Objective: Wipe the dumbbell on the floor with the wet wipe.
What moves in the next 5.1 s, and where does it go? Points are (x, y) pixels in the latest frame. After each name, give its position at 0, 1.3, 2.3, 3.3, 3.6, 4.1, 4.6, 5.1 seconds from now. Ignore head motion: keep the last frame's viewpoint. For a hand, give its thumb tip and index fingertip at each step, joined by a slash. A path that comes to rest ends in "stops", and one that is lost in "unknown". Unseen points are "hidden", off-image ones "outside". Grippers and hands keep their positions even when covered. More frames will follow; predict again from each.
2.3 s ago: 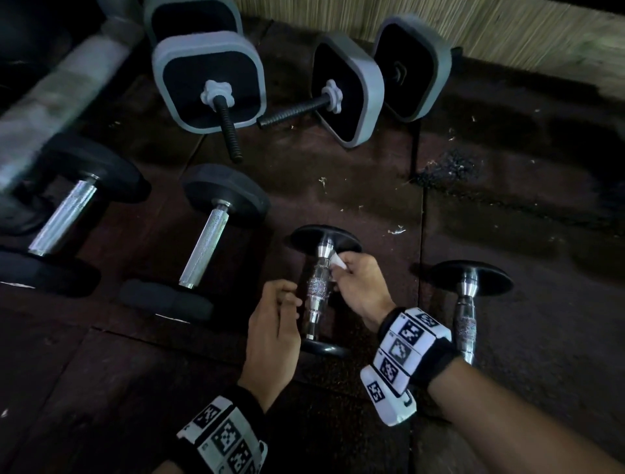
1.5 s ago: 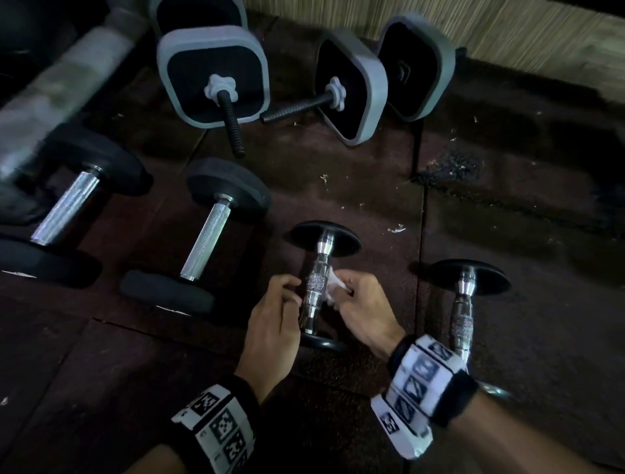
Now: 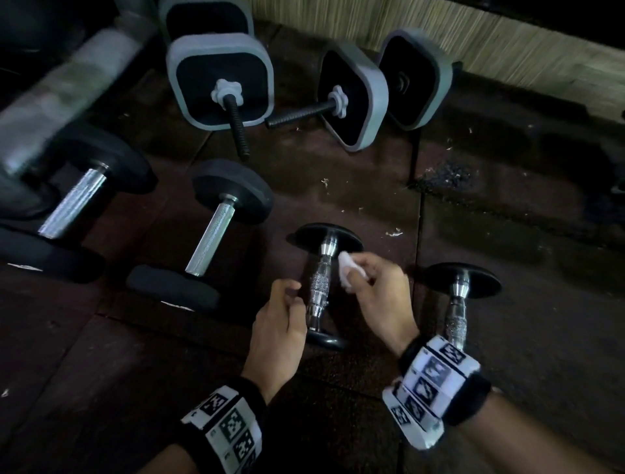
white wet wipe: (348, 269) (321, 265) (313, 255) (305, 315) (306, 308) (309, 266) (305, 287) (299, 314)
left hand: (296, 299)/(303, 288) (291, 302)/(301, 292) (311, 261)/(305, 268) (303, 315)/(290, 330) (319, 302)/(302, 322) (314, 258)/(319, 273) (308, 277)/(309, 293) (303, 308)/(307, 322)
right hand: (342, 272)/(336, 273) (322, 265)/(312, 261) (325, 273)/(326, 259) (331, 277)/(331, 256) (332, 276)/(333, 255) (324, 274)/(326, 254) stops

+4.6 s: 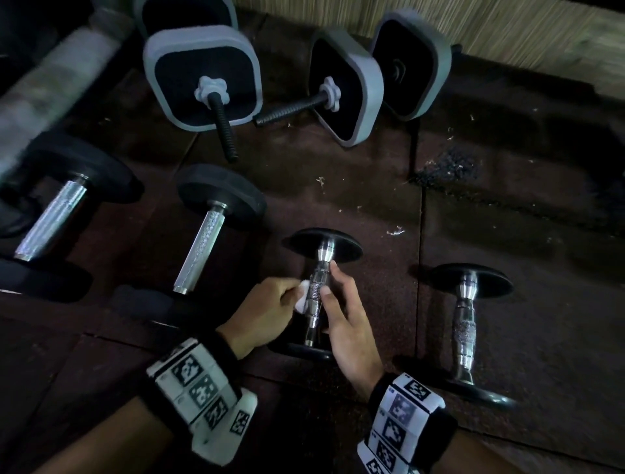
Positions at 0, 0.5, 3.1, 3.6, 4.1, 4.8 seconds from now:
white wet wipe: (303, 296) (297, 325) hidden hidden (199, 210) (214, 215)
left hand: (305, 286)/(307, 303) (301, 319)/(306, 334) unknown

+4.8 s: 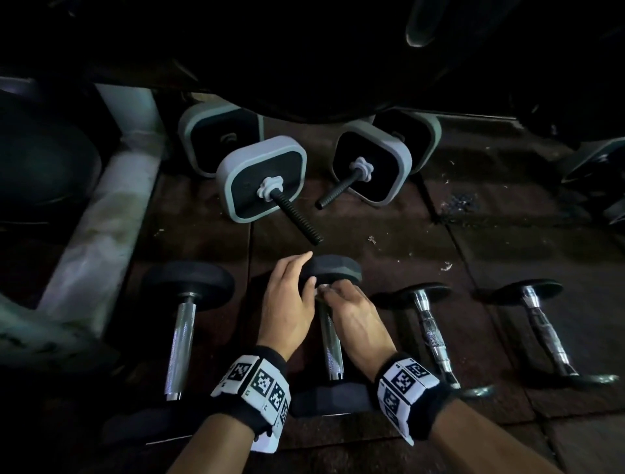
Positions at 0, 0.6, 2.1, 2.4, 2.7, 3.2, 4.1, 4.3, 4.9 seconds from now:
white wet wipe: (343, 299) (346, 299) (311, 318) (312, 302) (321, 292) (357, 361) (338, 371) (354, 369) (316, 366)
left hand: (311, 277)/(311, 252) (311, 280)/(309, 250) (307, 309)/(307, 320) (311, 294)/(321, 303) (321, 294)/(328, 291) (310, 349)/(313, 357) (301, 354)/(311, 349) (319, 356)/(327, 355) (316, 373)/(322, 376)
right hand: (332, 313)/(319, 294) (341, 299)/(338, 302) (363, 310)/(350, 305) (358, 310)/(344, 311) (350, 310)/(343, 304) (356, 356)/(358, 363) (337, 373)/(327, 377) (355, 367)/(349, 370) (368, 323)/(345, 332)

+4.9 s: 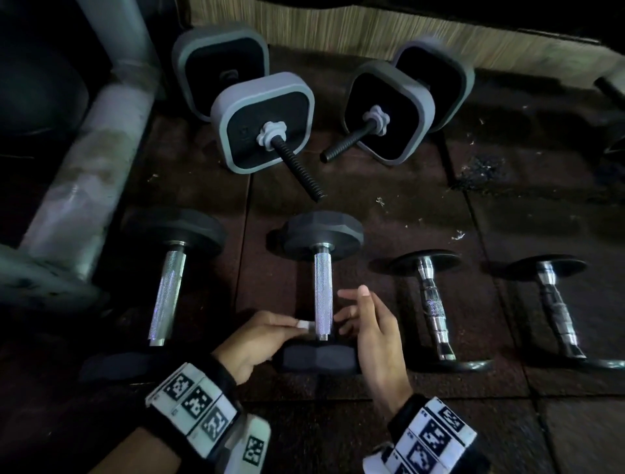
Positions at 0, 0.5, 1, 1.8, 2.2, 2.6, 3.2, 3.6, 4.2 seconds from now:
white wet wipe: (306, 325) (312, 327) (347, 283) (336, 285) (325, 288) (339, 301) (340, 312) (339, 263) (326, 255)
left hand: (306, 333)/(311, 336) (317, 327)/(321, 329) (303, 309)/(309, 312) (301, 317)/(311, 313) stops
right hand: (364, 287)/(338, 294) (345, 294)/(329, 299) (353, 282)/(348, 291) (335, 287)/(324, 299) (334, 295)/(318, 302) (336, 307)/(325, 313) (335, 319)/(325, 323) (334, 273)/(327, 271) (324, 261)/(321, 256)

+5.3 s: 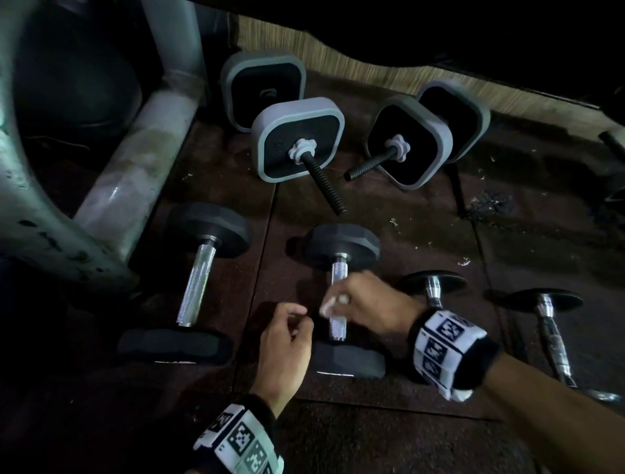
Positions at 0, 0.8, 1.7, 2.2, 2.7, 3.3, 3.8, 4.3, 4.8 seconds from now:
white wet wipe: (330, 305) (328, 264) (324, 306) (322, 326) (323, 295) (321, 328) (327, 269) (321, 324) (198, 281)
left hand: (307, 319)/(310, 312) (326, 270)/(325, 278) (326, 308)/(328, 320) (328, 331)/(328, 338) (325, 288)/(330, 297) (320, 325)/(327, 333) (327, 274)/(327, 286) (316, 319)/(320, 329) (192, 270)/(187, 260)
right hand: (326, 304)/(322, 305) (373, 286)/(356, 296) (370, 288)/(354, 302) (369, 290)/(353, 304) (371, 289)/(355, 304) (371, 291)/(356, 306) (372, 292)/(356, 307) (363, 291)/(351, 302) (203, 283)/(202, 272)

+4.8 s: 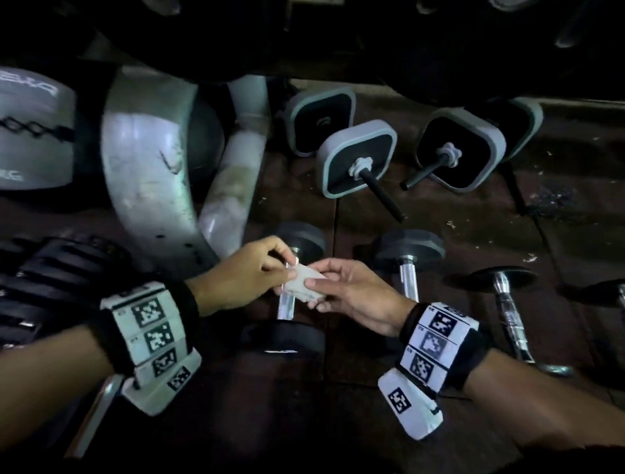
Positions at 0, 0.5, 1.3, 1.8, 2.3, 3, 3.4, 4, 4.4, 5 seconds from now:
white wet wipe: (304, 282) (311, 313) (295, 311) (318, 313) (294, 316) (268, 310) (272, 311) (323, 265) (304, 263) (292, 252)
left hand: (298, 274)/(294, 266) (270, 289)/(271, 297) (256, 291)/(267, 296) (257, 292)/(267, 297) (258, 299)/(265, 301) (265, 317)/(269, 313) (272, 317)/(275, 324) (278, 284)/(275, 289) (266, 287)/(274, 292) (268, 287)/(276, 291)
right hand: (309, 283)/(304, 275) (311, 312)/(309, 315) (291, 314)/(286, 312) (318, 313)/(310, 309) (292, 315)/(287, 321) (306, 293)/(295, 302) (305, 292)/(294, 304) (326, 270)/(323, 275) (300, 263)/(294, 268) (297, 256)/(287, 253)

